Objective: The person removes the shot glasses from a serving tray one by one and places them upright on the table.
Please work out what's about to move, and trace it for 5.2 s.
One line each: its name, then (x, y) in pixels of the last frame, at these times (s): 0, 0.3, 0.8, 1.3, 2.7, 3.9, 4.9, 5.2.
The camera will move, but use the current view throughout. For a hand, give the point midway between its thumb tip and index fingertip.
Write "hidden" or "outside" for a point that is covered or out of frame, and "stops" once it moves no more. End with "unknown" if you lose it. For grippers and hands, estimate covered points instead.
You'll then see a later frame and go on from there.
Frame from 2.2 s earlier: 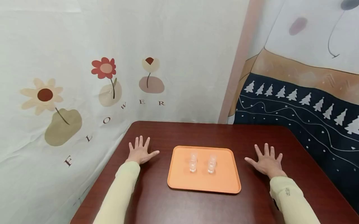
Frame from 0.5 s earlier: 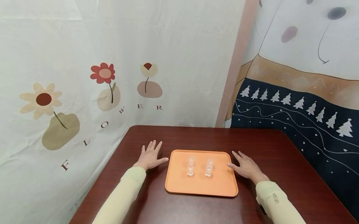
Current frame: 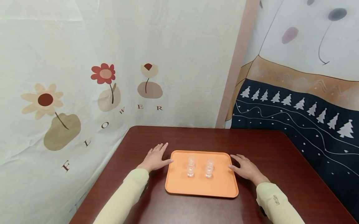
clear shot glass: (191, 171) (191, 171) (191, 171) (191, 171) (191, 171) (182, 160) (164, 144) (163, 146)
left hand: (165, 152) (167, 154) (172, 159) (176, 166) (186, 170) (177, 160) (159, 144) (158, 146)

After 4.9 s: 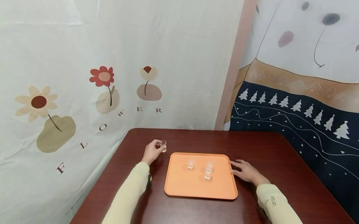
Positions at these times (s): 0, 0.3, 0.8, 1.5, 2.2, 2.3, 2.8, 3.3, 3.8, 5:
clear shot glass: (191, 164) (191, 164) (191, 164) (191, 164) (191, 164) (191, 164) (191, 164) (191, 164) (191, 165) (185, 158)
left hand: (159, 146) (158, 148) (156, 149) (158, 140) (170, 143) (172, 145) (179, 154) (182, 160) (185, 163) (180, 158)

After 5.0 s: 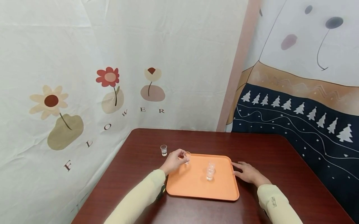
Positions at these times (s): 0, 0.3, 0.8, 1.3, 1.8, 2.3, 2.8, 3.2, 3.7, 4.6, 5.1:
clear shot glass: (187, 158) (184, 156) (176, 155) (165, 155) (162, 157) stops
left hand: (182, 158) (179, 156) (172, 155) (161, 155) (157, 155) (157, 156) (157, 156) (156, 154) (159, 143) (187, 156) (198, 166)

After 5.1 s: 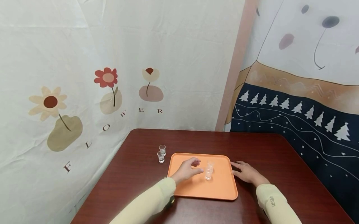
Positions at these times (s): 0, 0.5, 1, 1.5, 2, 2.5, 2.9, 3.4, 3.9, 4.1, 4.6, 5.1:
clear shot glass: (208, 175) (208, 174) (208, 174) (198, 167) (185, 162) (172, 161) (164, 162) (160, 163) stops
left hand: (197, 166) (204, 172) (205, 174) (194, 167) (181, 162) (169, 161) (161, 162) (155, 163) (155, 162) (154, 159) (161, 147) (182, 151)

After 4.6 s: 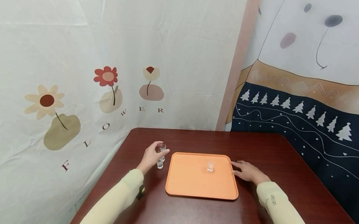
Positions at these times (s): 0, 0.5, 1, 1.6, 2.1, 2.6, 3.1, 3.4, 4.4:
clear shot glass: (210, 167) (210, 167) (210, 167) (210, 167) (210, 167) (205, 164) (196, 160) (187, 160) (163, 167)
left hand: (161, 147) (182, 151) (195, 157) (205, 164) (206, 166) (201, 163) (192, 160) (183, 159) (159, 167)

